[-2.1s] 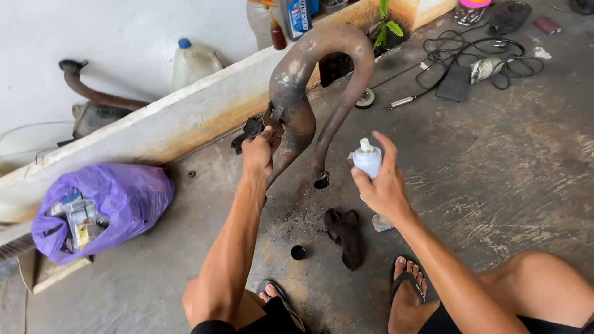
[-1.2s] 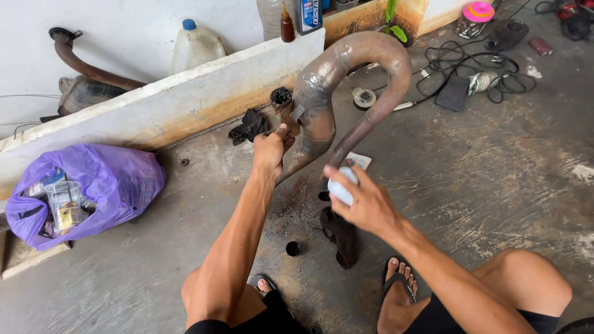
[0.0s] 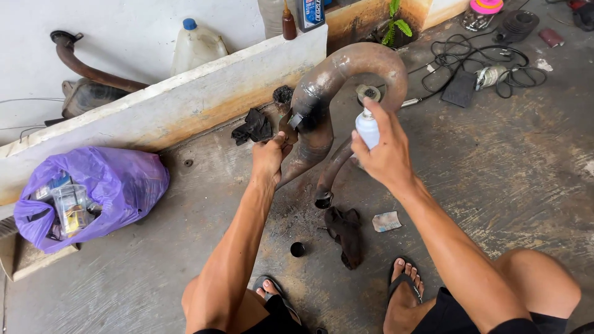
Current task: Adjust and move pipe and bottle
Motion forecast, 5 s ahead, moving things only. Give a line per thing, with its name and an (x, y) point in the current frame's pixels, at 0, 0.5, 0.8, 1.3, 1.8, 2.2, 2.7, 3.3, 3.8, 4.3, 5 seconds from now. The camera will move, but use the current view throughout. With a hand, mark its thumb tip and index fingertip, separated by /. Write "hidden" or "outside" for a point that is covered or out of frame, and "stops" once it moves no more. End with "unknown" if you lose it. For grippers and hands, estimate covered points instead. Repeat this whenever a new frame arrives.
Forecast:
curved metal exhaust pipe: (312, 111) (299, 115) (302, 119) (303, 119) (303, 118) (301, 117) (297, 113) stops
white spray paint can: (368, 130) (331, 155) (335, 143) (326, 151) (354, 124) (356, 137) (341, 167) (353, 161) (355, 166) (362, 173) (359, 129)
left hand: (284, 129)/(289, 137) (275, 137)/(278, 143) (278, 139)/(282, 146) (280, 140)/(285, 147) (276, 142)/(282, 147) (271, 141)/(276, 147) (265, 135)/(270, 142) (261, 134)/(264, 140) stops
right hand: (358, 133)/(366, 99) (323, 166)/(320, 136) (327, 148)/(329, 115) (317, 161)/(315, 130) (339, 127)/(355, 98) (344, 141)/(356, 111) (331, 176)/(332, 145) (342, 168)/(343, 136) (345, 176)/(345, 142) (352, 183)/(354, 152) (346, 133)/(359, 96)

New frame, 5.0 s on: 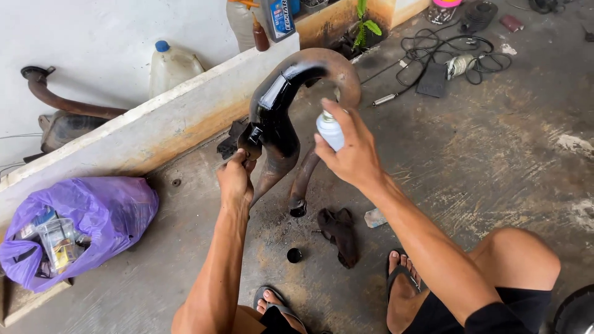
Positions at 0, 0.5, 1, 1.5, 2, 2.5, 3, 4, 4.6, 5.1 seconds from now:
curved metal exhaust pipe: (273, 121) (271, 120) (270, 119) (264, 116) (258, 114) (255, 114) (252, 114) (253, 115) (255, 116) (251, 119)
white spray paint can: (331, 131) (356, 119) (384, 106) (386, 117) (374, 132) (360, 146) (342, 172) (325, 210) (335, 153) (324, 158)
left hand: (241, 146)/(246, 151) (239, 146)/(243, 152) (238, 149)/(238, 147) (232, 142)/(235, 147) (227, 141)/(230, 145) (225, 140)/(229, 144) (223, 141)/(227, 145) (226, 139)/(231, 144) (231, 142)/(239, 146) (233, 143)/(243, 147)
right hand: (321, 136)/(327, 100) (342, 122)/(358, 82) (368, 112)/(385, 72) (372, 122)/(381, 80) (362, 137)/(368, 100) (350, 155)/(352, 121) (336, 184)/(330, 149) (321, 223)/(308, 196) (329, 159)/(325, 128) (317, 172)/(305, 152)

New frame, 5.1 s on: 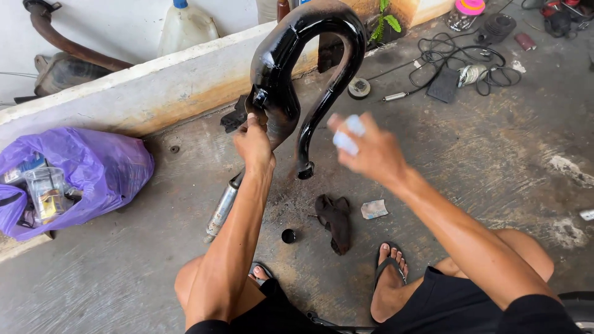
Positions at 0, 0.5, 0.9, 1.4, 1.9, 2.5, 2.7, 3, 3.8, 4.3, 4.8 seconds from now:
curved metal exhaust pipe: (275, 88) (276, 93) (280, 92) (279, 91) (277, 91) (278, 91) (279, 91) (282, 92) (279, 95) (289, 100) (288, 99)
white spray paint can: (349, 135) (341, 142) (361, 119) (352, 112) (352, 118) (363, 93) (366, 112) (340, 111) (407, 33) (416, 18) (387, 20)
left hand: (253, 110)/(261, 117) (256, 121)/(263, 126) (259, 120)/(266, 125) (258, 119)/(265, 124) (257, 118)/(265, 123) (257, 119)/(265, 124) (257, 118)/(265, 123) (259, 119)/(267, 124) (256, 125)/(268, 131) (265, 128)/(275, 131) (265, 128)/(276, 133)
right hand: (339, 150)/(332, 127) (336, 153)/(323, 131) (355, 126)/(345, 100) (345, 122)/(333, 101) (348, 125)/(331, 109) (359, 102)/(347, 80) (361, 120)/(348, 100) (338, 119)/(321, 103) (388, 26)/outside (395, 13)/outside (363, 19)/outside

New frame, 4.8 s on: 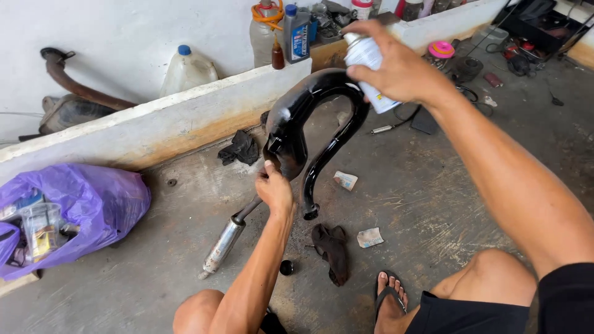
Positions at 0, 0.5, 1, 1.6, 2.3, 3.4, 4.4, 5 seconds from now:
curved metal exhaust pipe: (286, 136) (281, 136) (278, 133) (274, 123) (263, 93) (218, 98) (184, 116) (182, 119)
white spray paint can: (372, 73) (350, 67) (315, 76) (381, 99) (400, 155) (376, 207) (260, 142) (290, 172)
left hand: (266, 163)/(275, 167) (261, 162)/(273, 170) (261, 162)/(272, 167) (249, 148)/(259, 152) (236, 117)/(244, 121) (217, 143)/(220, 149) (210, 161)/(209, 171) (209, 164)/(211, 172)
right hand: (352, 73)/(348, 29) (331, 71)/(323, 29) (301, 80)/(288, 46) (364, 93)/(369, 46) (385, 154)/(403, 111) (360, 207)/(373, 171) (255, 148)/(241, 117) (285, 182)/(274, 155)

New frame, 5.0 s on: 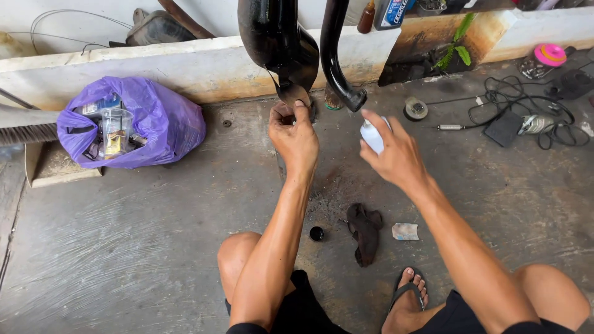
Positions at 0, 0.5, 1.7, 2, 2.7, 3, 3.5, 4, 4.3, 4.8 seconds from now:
curved metal exhaust pipe: (286, 50) (297, 48) (312, 47) (318, 49) (324, 50) (318, 51) (313, 53) (316, 47) (319, 48) (313, 44)
white spray paint can: (375, 135) (386, 107) (369, 129) (365, 145) (356, 137) (350, 140) (343, 151) (350, 165) (366, 160) (367, 157)
right hand: (365, 143)/(365, 112) (365, 111)/(394, 66) (356, 129)/(380, 102) (353, 146)/(375, 121) (341, 139)/(361, 113) (335, 142)/(351, 118) (330, 156)/(341, 133) (336, 167)/(347, 144) (353, 163)/(368, 136) (354, 161)/(368, 130)

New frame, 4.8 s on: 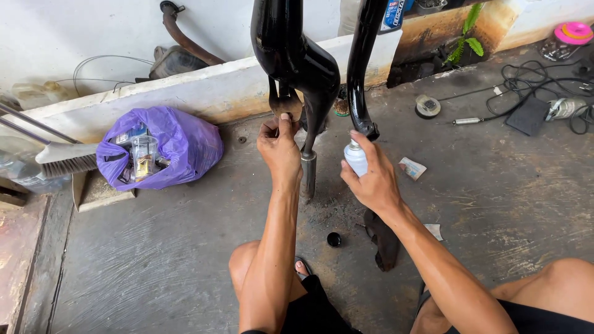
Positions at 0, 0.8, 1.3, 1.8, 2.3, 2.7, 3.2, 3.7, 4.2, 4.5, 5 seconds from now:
curved metal exhaust pipe: (298, 60) (300, 62) (301, 58) (299, 53) (297, 54) (298, 53) (284, 56) (282, 66) (287, 63) (288, 62) (282, 66)
white spray paint can: (356, 159) (351, 133) (441, 175) (455, 171) (396, 181) (374, 193) (389, 200) (354, 217) (381, 181) (362, 180) (384, 145)
left hand: (284, 115)/(285, 121) (282, 115)/(285, 123) (266, 102)/(268, 109) (252, 89)/(253, 94) (246, 79)/(248, 83) (247, 73)/(246, 75) (232, 82)/(232, 79) (236, 76)/(239, 71) stops
right hand: (346, 164)/(354, 133) (335, 139)/(354, 105) (425, 171)/(463, 144) (440, 165)/(486, 137) (376, 188)/(399, 165) (356, 201)/(367, 175) (370, 205)/(387, 182) (339, 226)/(343, 204) (360, 183)/(385, 165) (350, 187)/(360, 164) (366, 156)/(382, 125)

